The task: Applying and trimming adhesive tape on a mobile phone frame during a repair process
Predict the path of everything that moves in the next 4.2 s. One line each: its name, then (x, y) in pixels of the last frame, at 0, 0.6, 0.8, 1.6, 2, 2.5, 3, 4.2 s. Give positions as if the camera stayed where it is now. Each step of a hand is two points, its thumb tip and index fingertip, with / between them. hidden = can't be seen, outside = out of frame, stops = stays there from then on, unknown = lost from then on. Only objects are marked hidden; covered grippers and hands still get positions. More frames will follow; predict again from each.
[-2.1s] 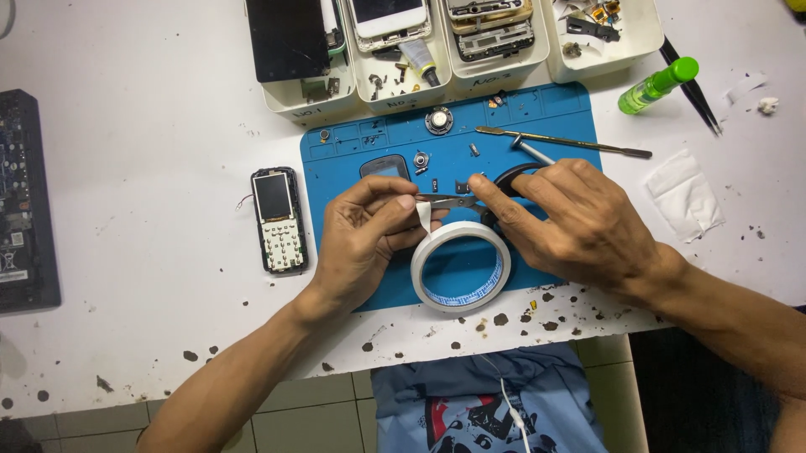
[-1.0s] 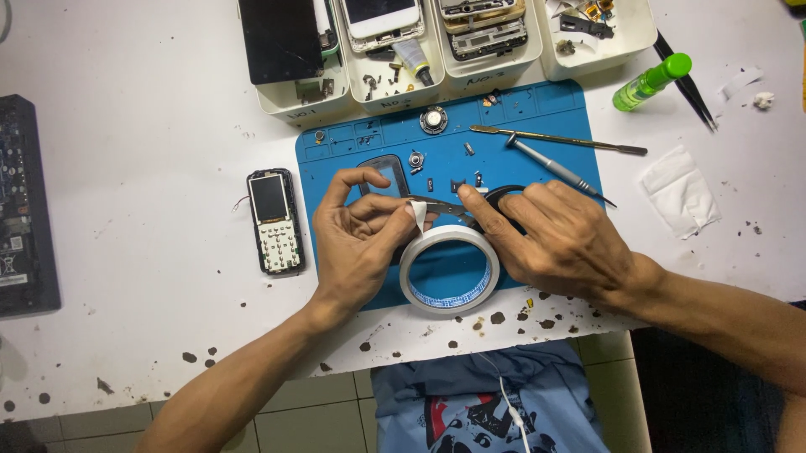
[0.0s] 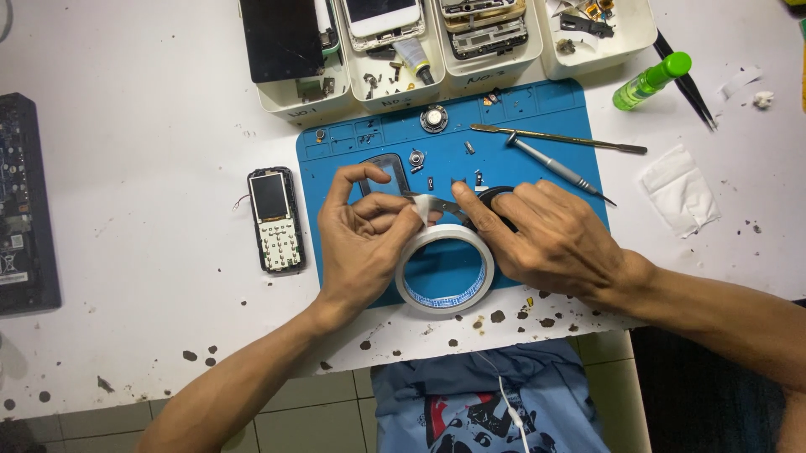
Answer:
black-handled scissors: (463, 211) (565, 150) (690, 144) (736, 155) (733, 154) (743, 156) (753, 158) (753, 158)
roll of white tape: (445, 269) (443, 269) (447, 269) (448, 279) (447, 285) (449, 285) (488, 289) (733, 154)
tiny phone part with tape: (413, 204) (419, 198) (423, 197) (431, 215) (428, 216) (431, 215) (440, 223) (424, 206)
left hand: (419, 206)/(391, 183) (419, 202)/(403, 185) (422, 203)/(418, 193) (431, 219)/(416, 196) (426, 218)/(431, 210) (433, 217)/(424, 205) (441, 230)/(432, 225) (425, 221)/(424, 202)
right hand: (472, 217)/(455, 188) (570, 192)/(580, 132) (686, 171)/(704, 123) (741, 174)/(757, 145) (741, 169)/(751, 142) (724, 188)/(752, 143) (511, 266)/(500, 239) (781, 127)/outside

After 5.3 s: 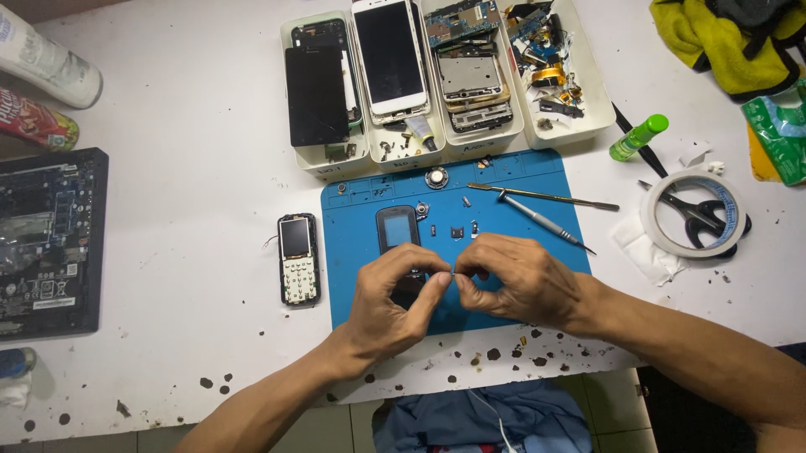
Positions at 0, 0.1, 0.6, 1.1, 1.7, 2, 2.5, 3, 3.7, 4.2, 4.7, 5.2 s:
right hand: (452, 274)/(451, 274) (454, 273)/(453, 275) (456, 268)/(448, 272) (460, 270)/(450, 281) (461, 272)/(456, 281) (461, 276)/(461, 285) (454, 269)/(447, 275) (453, 264)/(441, 268) (451, 267)/(441, 268) (446, 274)/(435, 279) stops

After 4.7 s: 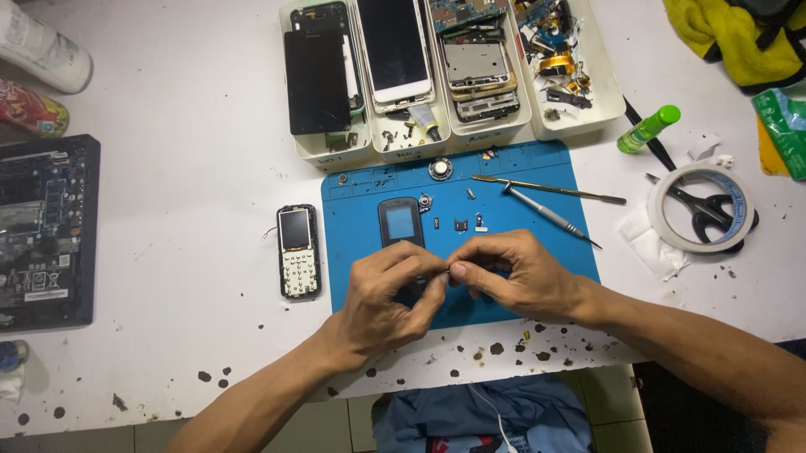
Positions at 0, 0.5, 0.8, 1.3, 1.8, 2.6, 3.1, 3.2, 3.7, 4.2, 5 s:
tiny phone part with tape: (448, 269) (447, 272) (457, 267) (467, 270) (461, 272) (464, 272) (465, 257) stops
left hand: (442, 268)/(452, 272) (442, 266)/(453, 272) (448, 268)/(462, 268) (447, 269)/(471, 265) (451, 269)/(467, 268) (456, 276)/(467, 271) (449, 268)/(461, 256) stops
right hand: (453, 268)/(445, 276) (450, 268)/(444, 274) (458, 267)/(456, 276) (460, 276)/(463, 278) (458, 274)/(460, 279) (463, 274)/(463, 279) (469, 261)/(467, 267) (470, 255)/(468, 263) (471, 248)/(473, 262) (463, 261)/(465, 265) (465, 260)/(466, 262)

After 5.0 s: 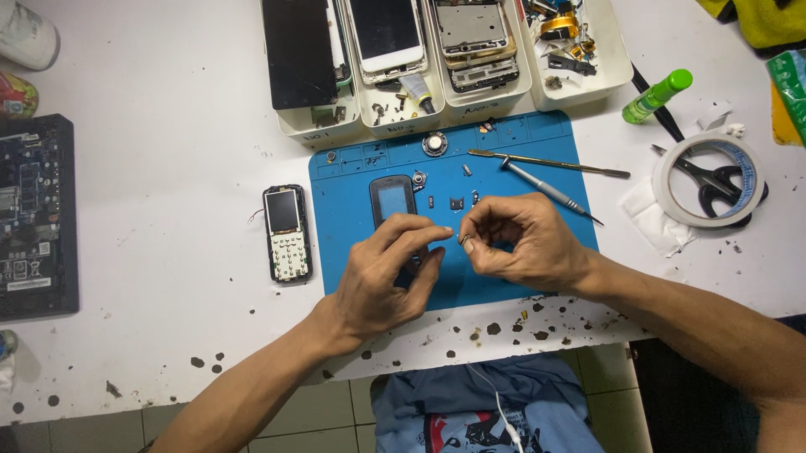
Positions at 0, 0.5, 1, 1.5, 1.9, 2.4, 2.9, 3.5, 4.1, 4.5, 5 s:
tiny phone part with tape: (462, 240) (463, 239) (462, 236) (463, 237) (462, 237) (463, 236) (461, 239) (444, 236) (444, 242) (425, 227) (405, 227)
left hand: (433, 246)/(452, 232) (435, 247)/(455, 233) (435, 248)/(453, 235) (435, 247)/(454, 236) (434, 248)/(453, 234) (434, 247)/(453, 235) (436, 250)/(454, 236) (435, 240)/(442, 230) (440, 244)/(444, 228) (422, 231)/(426, 224) (404, 229)/(402, 227)
right hand: (461, 241)/(462, 243) (467, 235)/(467, 244) (463, 236)/(462, 240) (467, 233)/(465, 241) (461, 240)/(462, 242) (467, 234)/(465, 241) (465, 237)/(465, 245) (453, 234)/(439, 243) (452, 236)/(441, 239) (514, 169)/(504, 163) (667, 49)/(668, 42)

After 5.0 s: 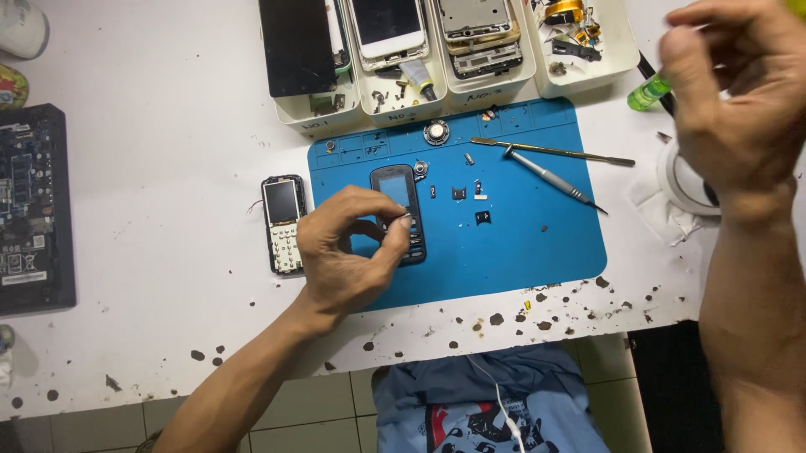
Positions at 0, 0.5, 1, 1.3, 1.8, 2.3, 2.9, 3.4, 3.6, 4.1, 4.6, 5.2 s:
black tweezers: (664, 97) (664, 97) (668, 90) (689, 37) outside (650, 105) (549, 123) (529, 158) (507, 199) (516, 182) (506, 188) (554, 144)
tiny phone part with tape: (407, 215) (383, 205) (391, 281) (423, 285) (423, 276) (432, 197) (444, 213) (458, 222) (460, 223) (466, 215) (462, 222) (447, 213)
left hand: (406, 217)/(404, 215) (378, 210)/(377, 203) (395, 283)/(387, 281) (427, 280)/(416, 286) (426, 283)/(422, 275) (429, 197)/(437, 204) (444, 214)/(444, 215) (460, 228)/(460, 229) (454, 222)/(462, 221) (451, 220)/(460, 196) (454, 223)/(464, 214) (439, 213)/(448, 210)
right hand: (677, 29)/(678, 21) (715, 93)/(733, 68) (660, 108)/(688, 90) (692, 61)/(690, 35) outside/(801, 15) (571, 132)/(575, 115) (513, 162)/(513, 149) (498, 200)/(480, 203) (471, 237)/(467, 220) (478, 216)/(476, 214) (472, 225)/(468, 226) (553, 152)/(495, 174)

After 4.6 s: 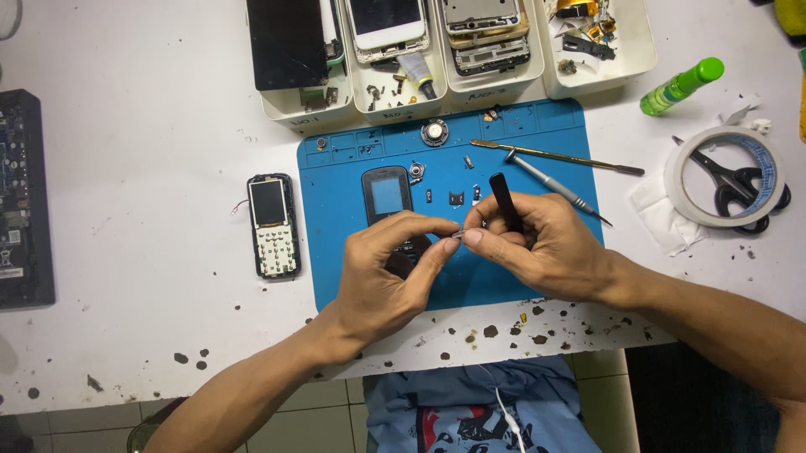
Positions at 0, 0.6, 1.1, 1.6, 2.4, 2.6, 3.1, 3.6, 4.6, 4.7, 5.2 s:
black tweezers: (508, 208) (565, 171) (562, 163) (565, 157) (572, 152) (565, 150) (505, 224) (529, 193) (451, 290) stops
tiny phone part with tape: (458, 234) (442, 226) (452, 237) (447, 241) (440, 225) (424, 210) (388, 179) (409, 193) hidden hidden hidden
small black square part: (480, 225) (480, 225) (480, 225) (480, 225) (480, 225) (480, 225) (489, 217) (499, 208) (496, 209) (496, 209) hidden
left hand: (450, 236)/(461, 228) (434, 226)/(445, 222) (447, 239)/(454, 232) (445, 247)/(450, 240) (437, 227)/(444, 221) (421, 210)/(432, 205) (388, 181)/(389, 175) (407, 202)/(418, 184) (350, 265)/(377, 238) (351, 265)/(379, 238) (348, 259)/(371, 253)
right hand: (469, 237)/(466, 237) (559, 167)/(496, 185) (561, 154)/(506, 164) (558, 150)/(507, 160) (567, 144)/(519, 159) (547, 140)/(514, 180) (490, 229)/(482, 218) (509, 212)/(499, 189) (424, 305)/(399, 245) (421, 305)/(397, 243) (418, 287)/(403, 243)

